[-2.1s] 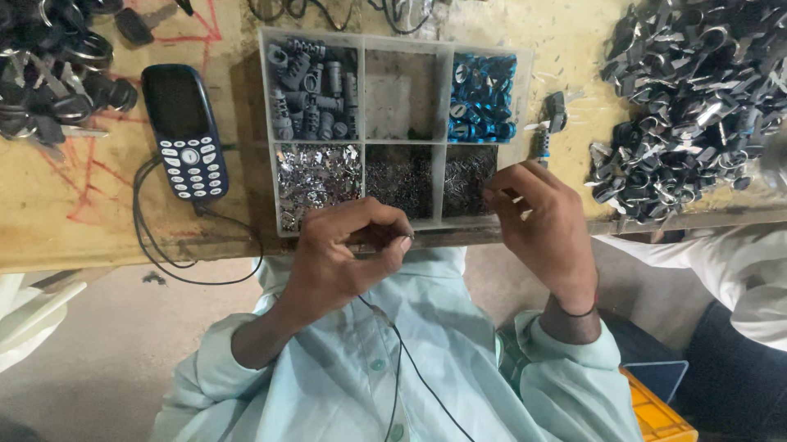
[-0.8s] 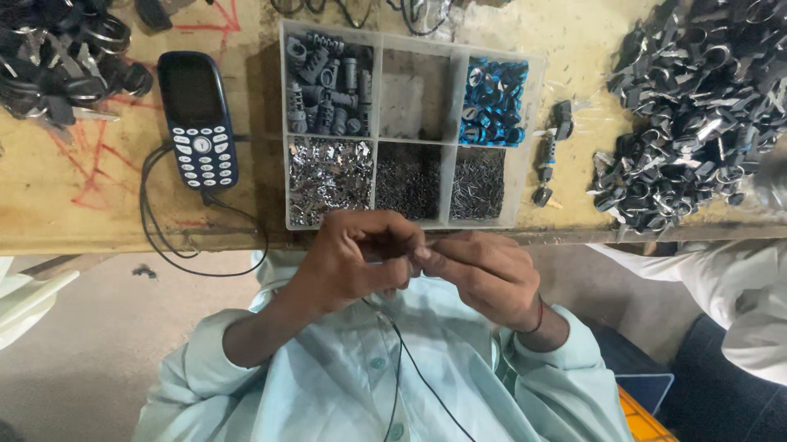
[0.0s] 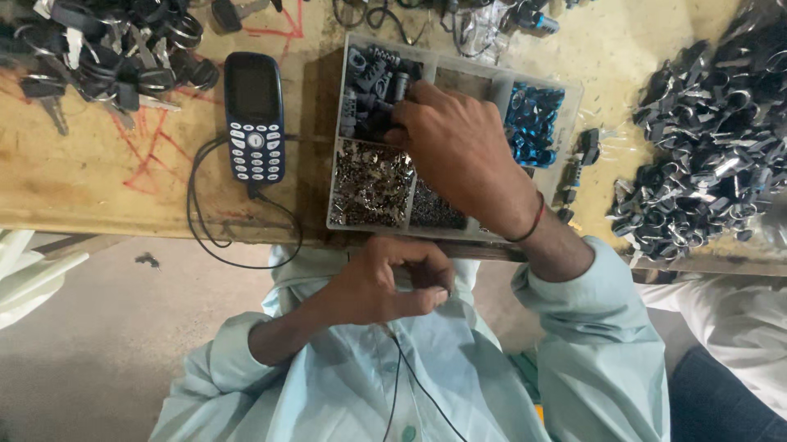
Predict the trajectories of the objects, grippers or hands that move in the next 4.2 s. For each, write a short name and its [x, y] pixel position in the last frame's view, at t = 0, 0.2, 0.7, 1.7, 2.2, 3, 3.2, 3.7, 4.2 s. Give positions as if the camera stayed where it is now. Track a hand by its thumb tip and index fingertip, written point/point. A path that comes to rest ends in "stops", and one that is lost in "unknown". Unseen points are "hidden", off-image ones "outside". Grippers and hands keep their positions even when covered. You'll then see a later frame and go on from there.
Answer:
grey and blue lock cylinder with keys: [571, 189] [571, 189] [571, 189] [571, 189] [571, 189] [571, 189] [571, 189] [592, 216] [491, 250]
grey lock cylinder: hidden [402, 136] [455, 225] [471, 253] [444, 252] [459, 263] [462, 267] [470, 276] hidden
blue lock cap: hidden hidden hidden hidden [547, 129] [461, 264] [467, 267] [481, 275] hidden
left hand: [439, 299]/[442, 289] [446, 267]/[447, 257] [443, 247]/[439, 245] [459, 265]/[454, 240] [453, 254]/[458, 244] [450, 279]/[475, 250] [472, 297]/[488, 278] [473, 275]/[488, 258] [453, 274]/[470, 251]
right hand: [397, 135]/[405, 126] [422, 139]/[412, 120] [463, 237]/[448, 207] [470, 255]/[477, 218] [553, 126]/[551, 120] [472, 272]/[475, 233] [477, 290]/[487, 255] [587, 235]/[598, 219] [472, 281]/[513, 258]

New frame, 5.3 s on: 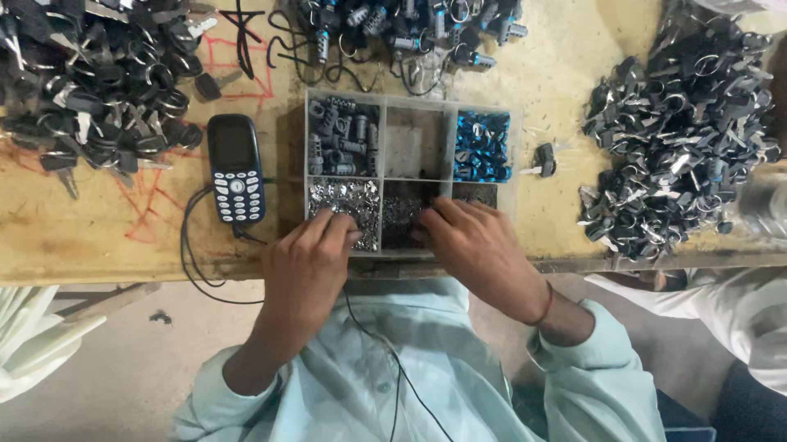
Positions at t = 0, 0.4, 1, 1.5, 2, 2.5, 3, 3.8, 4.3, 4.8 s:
left hand: [354, 229]/[346, 229] [353, 241]/[345, 227] [406, 255]/[407, 243] [418, 266]/[426, 249] [407, 275]/[407, 263] [410, 277]/[412, 265] [414, 258]/[419, 250] [418, 258]/[424, 251] [420, 259]/[422, 250] [405, 264]/[409, 258]
right hand: [424, 243]/[430, 232] [418, 234]/[421, 223] [431, 256]/[427, 257] [431, 260]/[426, 260] [424, 268]/[423, 231] [431, 266]/[430, 236] [478, 234]/[484, 224] [439, 257]/[446, 250] [441, 259]/[448, 250] [419, 195]/[417, 183]

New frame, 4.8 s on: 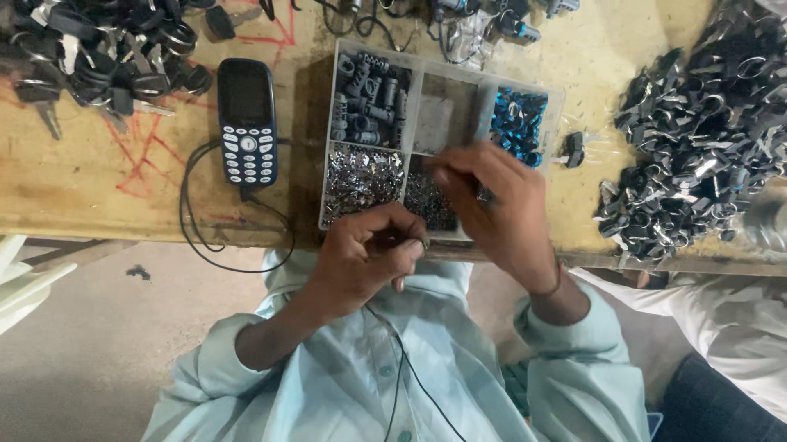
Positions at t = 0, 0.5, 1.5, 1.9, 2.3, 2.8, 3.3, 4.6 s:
pair of black-headed keys: [573, 150] [573, 150] [573, 150] [573, 150] [573, 150] [573, 150] [573, 150] [606, 200]
grey lock cylinder: hidden [421, 219] [444, 246] [462, 251] [434, 241] [434, 242] [462, 239] [449, 247]
blue lock cap: hidden hidden hidden hidden hidden [547, 139] [476, 237] [462, 247]
left hand: [418, 251]/[422, 245] [407, 243]/[411, 235] [434, 254]/[422, 250] [458, 268]/[459, 247] [437, 241]/[441, 228] [434, 244]/[439, 229] [438, 263]/[457, 245] [451, 249]/[461, 229]
right hand: [441, 181]/[440, 168] [431, 228]/[421, 201] [467, 259]/[453, 240] [470, 268]/[467, 234] [498, 147]/[501, 137] [543, 143]/[535, 133] [479, 252]/[478, 230] [624, 195]/[630, 183]

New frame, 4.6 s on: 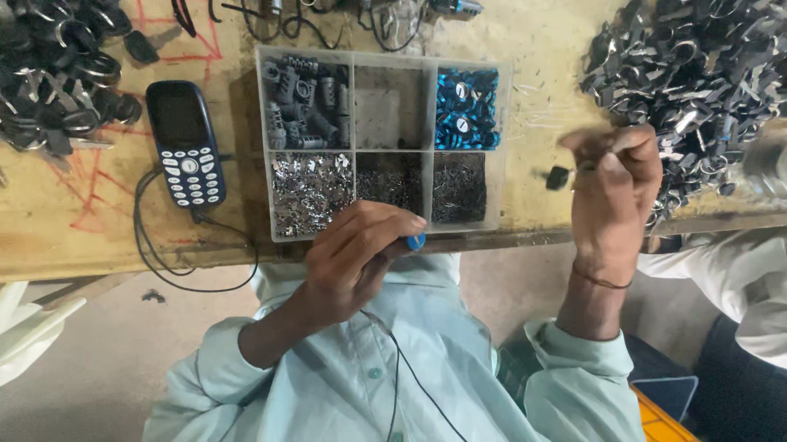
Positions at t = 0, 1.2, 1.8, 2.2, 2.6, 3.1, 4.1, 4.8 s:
pair of black-headed keys: [568, 172] hidden [535, 162] stops
grey lock cylinder: [403, 243] [529, 221] [524, 132] stops
blue lock cap: [416, 242] [535, 216] [529, 143] stops
left hand: [413, 243]/[413, 224] [425, 267]/[397, 235] [321, 226]/[311, 219] [359, 227]/[361, 214] [400, 217]/[403, 201] [404, 219]/[405, 201] [390, 226]/[394, 211] [393, 226]/[402, 213]
right hand: [587, 164]/[593, 150] [550, 213]/[548, 175] [402, 209]/[403, 196] [411, 205]/[415, 195] [432, 201]/[427, 208] [429, 208]/[419, 215] [423, 217]/[419, 215] [425, 224]/[412, 226]

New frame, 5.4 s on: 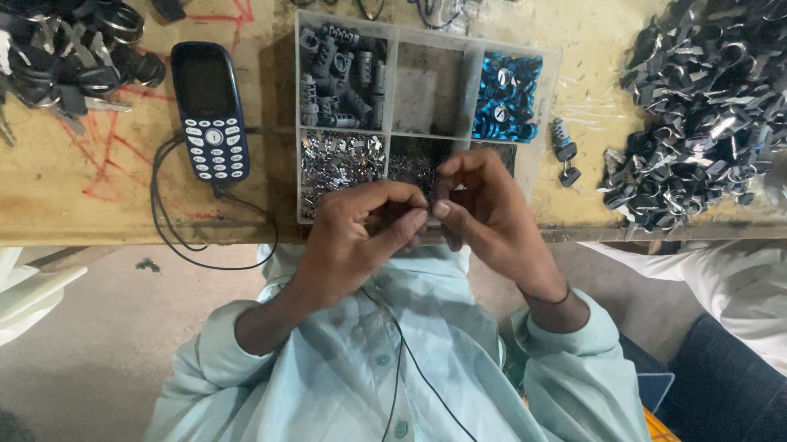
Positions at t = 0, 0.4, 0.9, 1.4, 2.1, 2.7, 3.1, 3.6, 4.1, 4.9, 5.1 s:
grey lock cylinder: hidden hidden hidden hidden hidden hidden hidden [378, 87] [436, 203] [441, 209] [439, 202]
left hand: [420, 219]/[424, 210] [422, 213]/[422, 202] [425, 220]/[424, 211] [439, 226]/[445, 218] [432, 221]/[438, 212] [432, 225]/[436, 215] [423, 251]/[429, 234] [398, 232]/[402, 225] [415, 223]/[415, 219] [428, 223]/[419, 218] [429, 209]/[427, 197]
right hand: [442, 201]/[445, 176] [481, 202]/[492, 187] [494, 193]/[504, 183] [455, 231]/[465, 220] [456, 225]/[462, 216] [451, 224]/[458, 216] [441, 250]/[442, 219] [379, 103]/[390, 77] [439, 214]/[435, 182] [459, 219]/[448, 199] [448, 216]/[446, 189]

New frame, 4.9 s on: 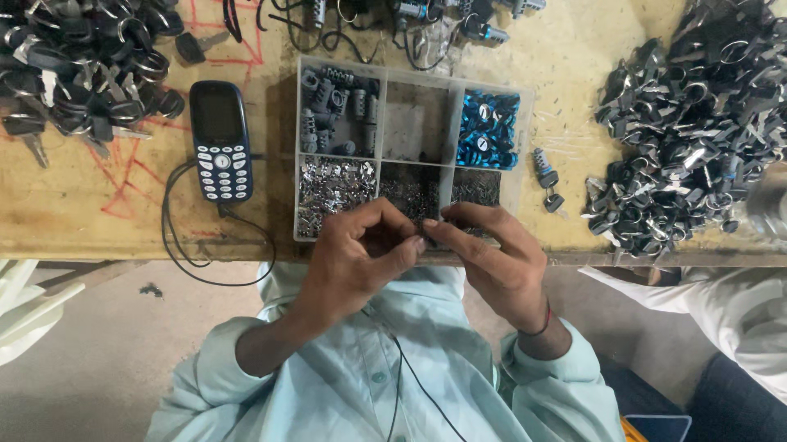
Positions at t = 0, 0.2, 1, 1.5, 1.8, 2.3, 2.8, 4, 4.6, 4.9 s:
grey lock cylinder: [430, 233] [428, 226] [428, 248] [434, 253] [430, 250] [430, 244] [429, 260] [417, 308] [418, 282] [422, 335]
blue lock cap: hidden hidden hidden hidden [510, 132] [447, 251] [444, 254] [454, 233] [428, 287] [454, 208]
left hand: [419, 246]/[411, 242] [418, 233]/[416, 221] [422, 257]/[428, 238] [427, 261]/[434, 241] [421, 258]/[429, 239] [423, 255]/[425, 234] [426, 285]/[429, 269] [410, 312]/[412, 292] [416, 293]/[410, 279] [423, 346]/[414, 332]
right hand: [449, 243]/[436, 223] [438, 240]/[434, 215] [477, 151]/[485, 135] [477, 147]/[481, 133] [514, 137]/[526, 120] [451, 263]/[455, 233] [448, 251]/[451, 240] [455, 224]/[455, 212] [443, 290]/[444, 282] [457, 209]/[463, 198]

